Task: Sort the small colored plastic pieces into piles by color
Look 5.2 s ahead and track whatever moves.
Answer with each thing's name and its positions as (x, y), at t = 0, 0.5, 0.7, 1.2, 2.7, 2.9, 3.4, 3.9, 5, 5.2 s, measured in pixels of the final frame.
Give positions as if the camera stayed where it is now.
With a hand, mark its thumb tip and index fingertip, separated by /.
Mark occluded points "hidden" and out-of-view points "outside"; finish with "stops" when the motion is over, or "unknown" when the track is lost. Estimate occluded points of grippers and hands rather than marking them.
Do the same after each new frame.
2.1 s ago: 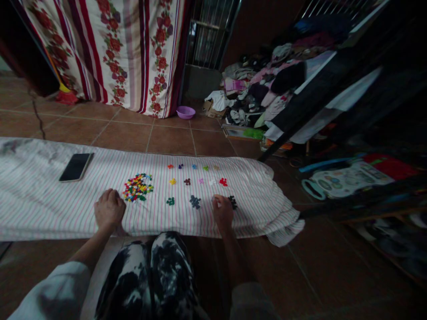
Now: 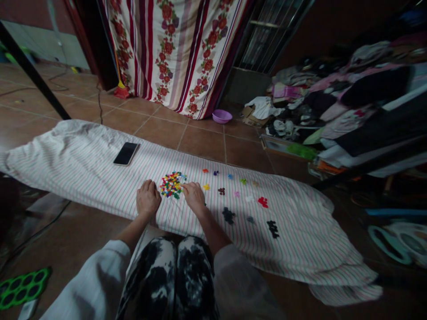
small white plastic piece: hidden (180, 182) (180, 183) (197, 185) (244, 197) (245, 198) hidden hidden hidden hidden
right hand: (184, 189)/(180, 186) (182, 186)/(181, 186) (182, 185)/(180, 185) (201, 189)/(196, 184) (245, 197)/(242, 195) (246, 198)/(243, 195) (244, 195)/(240, 190) (221, 194)/(218, 187) (233, 196)/(229, 192) (233, 196)/(229, 191)

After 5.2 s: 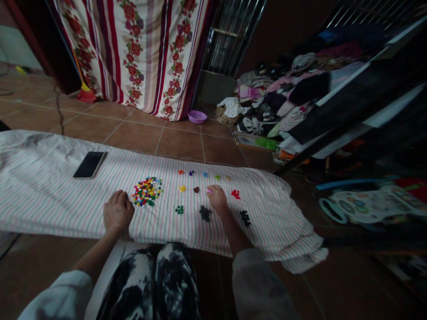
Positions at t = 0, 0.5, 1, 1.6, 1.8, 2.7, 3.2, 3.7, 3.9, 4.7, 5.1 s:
small green plastic piece: hidden hidden hidden hidden hidden (159, 185) (158, 185) (171, 189) (179, 202) (176, 208) hidden
right hand: (209, 193)/(205, 189) (225, 194)/(222, 189) (222, 195)/(218, 191) (222, 193)/(219, 190) (223, 191)/(220, 190) (162, 187)/(157, 188) (162, 186)/(159, 187) (173, 191)/(169, 190) (183, 203)/(177, 202) (178, 211)/(174, 206) (173, 203)/(168, 201)

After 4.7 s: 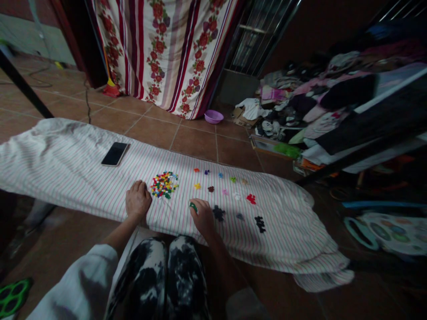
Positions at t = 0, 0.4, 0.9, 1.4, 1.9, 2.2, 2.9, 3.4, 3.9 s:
small green plastic piece: hidden (177, 186) (174, 186) (183, 187) (194, 200) (194, 202) hidden hidden hidden
small lime green plastic piece: hidden hidden hidden hidden hidden hidden (177, 185) (176, 185) (187, 179)
right hand: (192, 208)/(188, 202) (188, 199)/(183, 196) (177, 189)/(172, 187) (184, 189)/(182, 188) (198, 202)/(193, 200) (199, 202)/(192, 201) (185, 190)/(182, 188) (179, 186)/(177, 185) (189, 183)/(186, 181)

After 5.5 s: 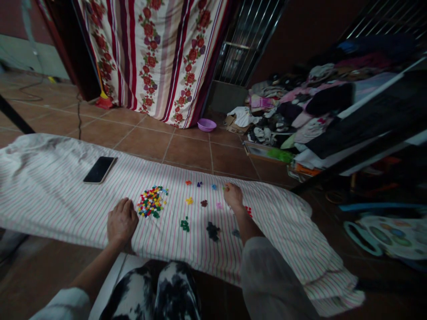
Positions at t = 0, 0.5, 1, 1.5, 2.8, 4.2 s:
small lime green plastic piece: hidden (164, 201) (162, 204) (168, 202) (230, 193) hidden
right hand: (228, 188)/(225, 185) (199, 190)/(195, 190) (163, 209)/(161, 208) (171, 207)/(168, 205) (234, 195)/(230, 191) (170, 189)/(167, 190)

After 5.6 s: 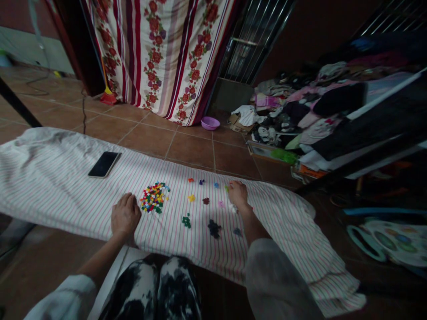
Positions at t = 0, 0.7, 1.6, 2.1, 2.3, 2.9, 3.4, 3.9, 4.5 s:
small light blue plastic piece: (168, 188) (168, 188) (170, 187) (197, 183) (214, 181) (216, 182) hidden hidden hidden
right hand: (231, 187)/(228, 185) (175, 188)/(172, 187) (172, 188)/(170, 186) (199, 185)/(195, 182) (216, 185)/(211, 181) (219, 185)/(213, 181) (216, 183)/(210, 179) (180, 193)/(175, 192) (167, 189)/(164, 187)

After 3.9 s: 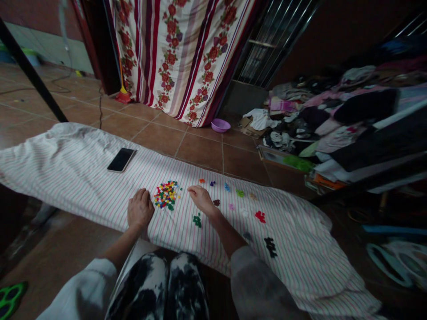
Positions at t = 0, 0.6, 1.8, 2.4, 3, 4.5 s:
small light blue plastic piece: (177, 184) (178, 183) (229, 190) (230, 190) (229, 189) hidden
small green plastic piece: (181, 188) (181, 188) (181, 188) (181, 188) (181, 188) (196, 215)
right hand: (192, 192)/(186, 191) (179, 188)/(176, 186) (232, 194)/(228, 191) (231, 194)/(228, 188) (199, 187)/(194, 185) (200, 216)/(194, 215)

